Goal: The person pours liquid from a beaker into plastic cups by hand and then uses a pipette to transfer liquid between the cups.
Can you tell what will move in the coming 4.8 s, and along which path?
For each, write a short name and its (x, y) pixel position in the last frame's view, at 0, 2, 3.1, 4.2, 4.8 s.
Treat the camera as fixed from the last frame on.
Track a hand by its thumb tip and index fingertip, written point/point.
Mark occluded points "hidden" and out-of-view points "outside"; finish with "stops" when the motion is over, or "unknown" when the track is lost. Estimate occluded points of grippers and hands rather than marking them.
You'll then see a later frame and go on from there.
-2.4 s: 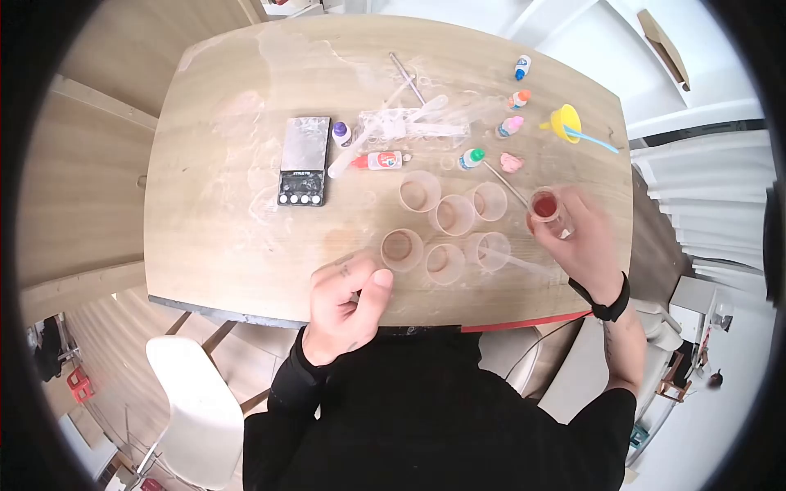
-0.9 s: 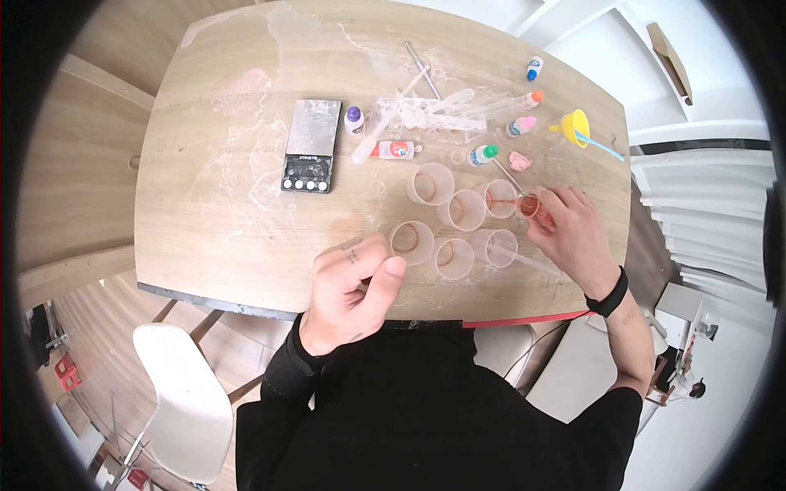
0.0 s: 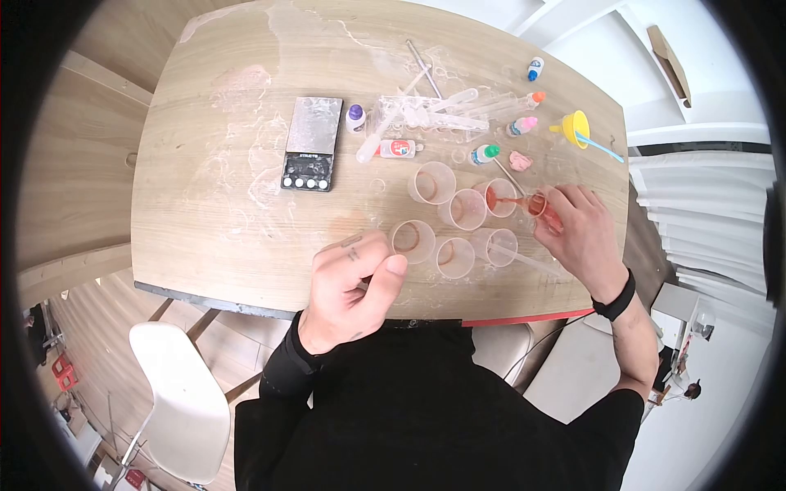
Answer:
clear glass beaker: (547, 209) (511, 209) (518, 207) (469, 190) (473, 187)
left hand: (399, 257)/(372, 281) (389, 258)/(360, 283) (385, 257)/(358, 284) (372, 260)/(345, 286) (369, 262)/(345, 286)
right hand: (546, 220)/(546, 196) (516, 223)/(507, 195) (519, 215)/(514, 191) (481, 197)/(470, 172) (486, 193)/(475, 167)

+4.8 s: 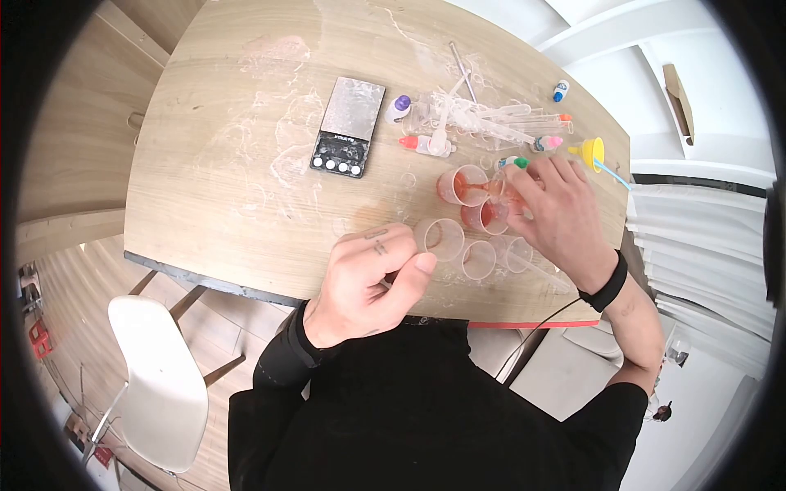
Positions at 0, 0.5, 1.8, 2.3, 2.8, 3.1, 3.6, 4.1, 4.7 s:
clear glass beaker: (511, 195) (516, 194) (534, 214) (530, 216) (558, 215) (560, 214) (562, 214) (581, 218) (609, 214)
right hand: (520, 203)/(516, 177) (523, 202)/(518, 174) (542, 230)/(530, 203) (537, 229)/(531, 205) (556, 226)/(550, 198) (558, 226)/(551, 198) (567, 221)/(558, 192) (576, 227)/(582, 203) (601, 215)/(612, 202)

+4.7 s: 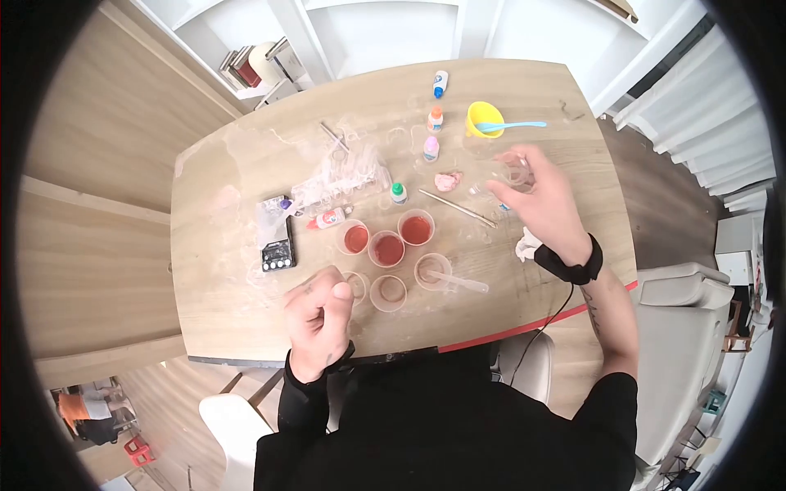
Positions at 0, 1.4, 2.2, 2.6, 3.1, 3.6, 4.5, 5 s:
clear glass beaker: (513, 174) (485, 176) stops
clear plastic pipette: (457, 280) (457, 280) (433, 229) (438, 217) (438, 217) (440, 218) (472, 272) (463, 275)
left hand: (337, 280)/(337, 314) (320, 205)/(314, 189) (287, 272)/(297, 270) (295, 287)/(296, 282) (305, 290)/(308, 285) (319, 295)/(319, 286) (364, 280)/(389, 267) (365, 288)/(392, 271)
right hand: (495, 184)/(509, 159) (463, 293)/(466, 263) (450, 213)/(445, 210) (436, 211)/(433, 205) (438, 210)/(433, 214) (449, 215)/(437, 206) (491, 277)/(488, 267) (481, 289)/(472, 279)

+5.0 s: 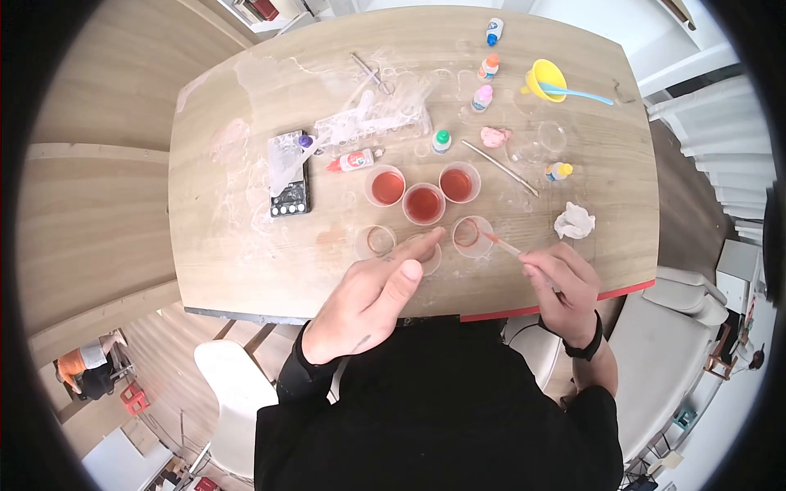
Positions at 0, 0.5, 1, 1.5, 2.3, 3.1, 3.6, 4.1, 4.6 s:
clear plastic pipette: (507, 247) (503, 252) (516, 240) (492, 183) (473, 174) (475, 176) (474, 176) (524, 182) (530, 240)
left hand: (413, 260)/(436, 236) (408, 261)/(427, 231) (363, 243)/(409, 224) (280, 240)/(316, 266) (285, 244)/(314, 271) (290, 248)/(318, 274) (296, 250)/(323, 278) (351, 238)/(397, 244) (417, 244)/(444, 231)
right hand: (529, 268)/(525, 257) (531, 271)/(523, 261) (567, 225)/(552, 222) (530, 192)/(524, 177) (487, 176)/(480, 164) (498, 178)/(488, 161) (495, 181)/(487, 168) (581, 168)/(557, 173) (558, 250)/(553, 241)

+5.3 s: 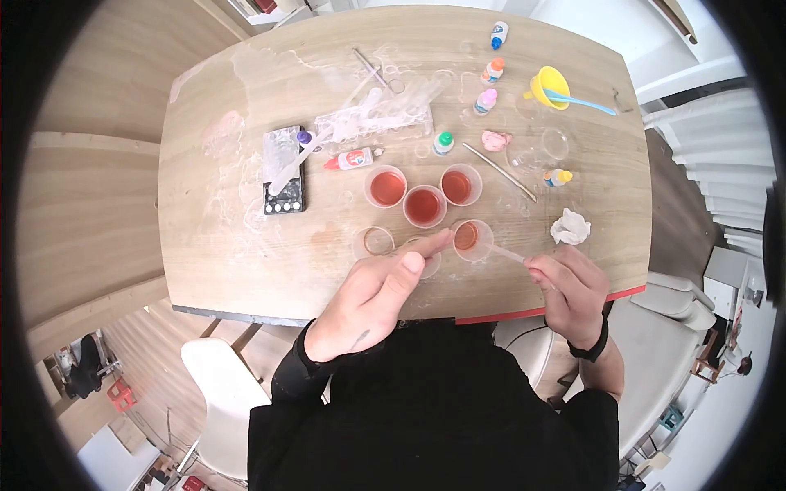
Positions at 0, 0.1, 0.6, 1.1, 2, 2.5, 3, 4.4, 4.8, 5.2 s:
clear plastic pipette: (510, 255) (508, 255) (522, 244) (520, 186) (476, 184) (477, 182) (474, 182) (520, 246) (515, 249) (513, 248)
left hand: (415, 253)/(440, 242) (412, 253)/(440, 241) (374, 245)/(422, 229) (315, 246)/(377, 232) (297, 255)/(360, 240) (301, 256)/(363, 240) (297, 254)/(366, 238) (430, 252)/(448, 242) (422, 250)/(443, 243) (416, 249)/(441, 244)
right hand: (537, 273)/(533, 262) (536, 274)/(531, 263) (552, 244)/(545, 237) (560, 200)/(554, 187) (497, 189)/(488, 180) (492, 185)/(490, 176) (488, 183)/(488, 172) (545, 256)/(548, 248) (538, 258)/(542, 250) (535, 259)/(538, 251)

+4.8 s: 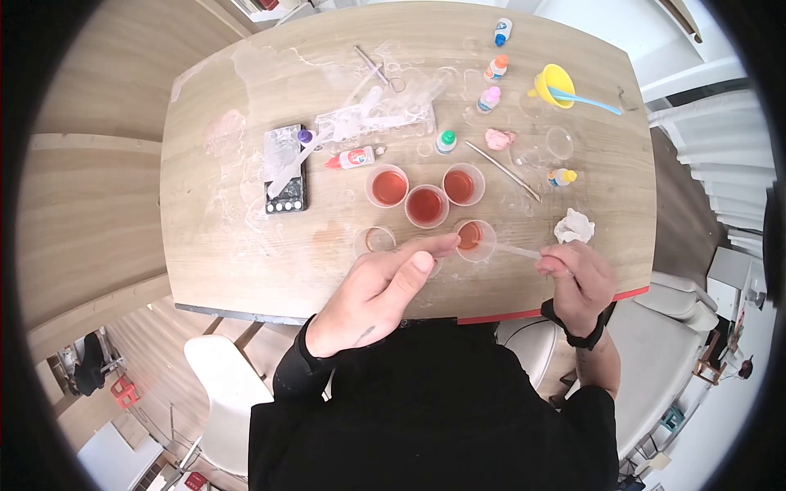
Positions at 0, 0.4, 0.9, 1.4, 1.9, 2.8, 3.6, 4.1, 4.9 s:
clear plastic pipette: (518, 250) (516, 249) (523, 225) (491, 187) (480, 182) (481, 181) (532, 196) (525, 248) (511, 259)
left hand: (423, 253)/(445, 244) (417, 251)/(443, 245) (364, 243)/(417, 234) (323, 251)/(385, 235) (325, 255)/(383, 237) (328, 256)/(384, 237) (383, 249)/(423, 237) (424, 260)/(446, 237) (404, 264)/(435, 235)
right hand: (541, 260)/(545, 252) (538, 261)/(541, 253) (579, 208)/(558, 210) (523, 196)/(518, 183) (500, 186)/(493, 176) (503, 184)/(497, 168) (584, 190)/(568, 187) (550, 270)/(547, 256) (540, 276)/(534, 264)

